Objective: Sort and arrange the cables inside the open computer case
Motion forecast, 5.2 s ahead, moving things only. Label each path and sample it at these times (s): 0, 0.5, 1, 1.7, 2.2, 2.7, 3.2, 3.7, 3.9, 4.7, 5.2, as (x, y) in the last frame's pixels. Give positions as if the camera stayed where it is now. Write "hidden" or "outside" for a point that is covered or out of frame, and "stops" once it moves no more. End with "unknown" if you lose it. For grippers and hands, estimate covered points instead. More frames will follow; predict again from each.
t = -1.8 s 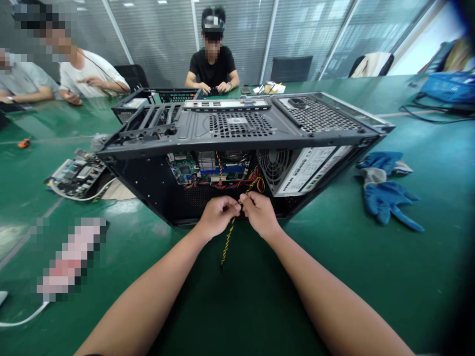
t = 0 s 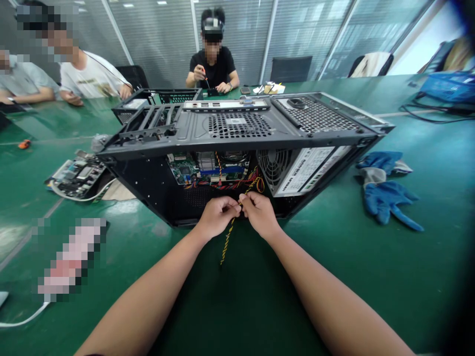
yellow and black twisted power cable: (232, 225) (232, 225) (232, 225) (232, 225) (233, 225) (231, 226) (223, 235) (226, 231) (225, 232) (223, 235) (219, 237)

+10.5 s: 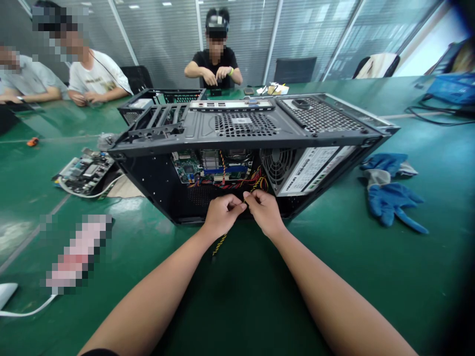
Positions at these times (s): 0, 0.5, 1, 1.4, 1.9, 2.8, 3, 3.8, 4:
yellow and black twisted power cable: (225, 236) (232, 231) (231, 230) (223, 239) (254, 188) stops

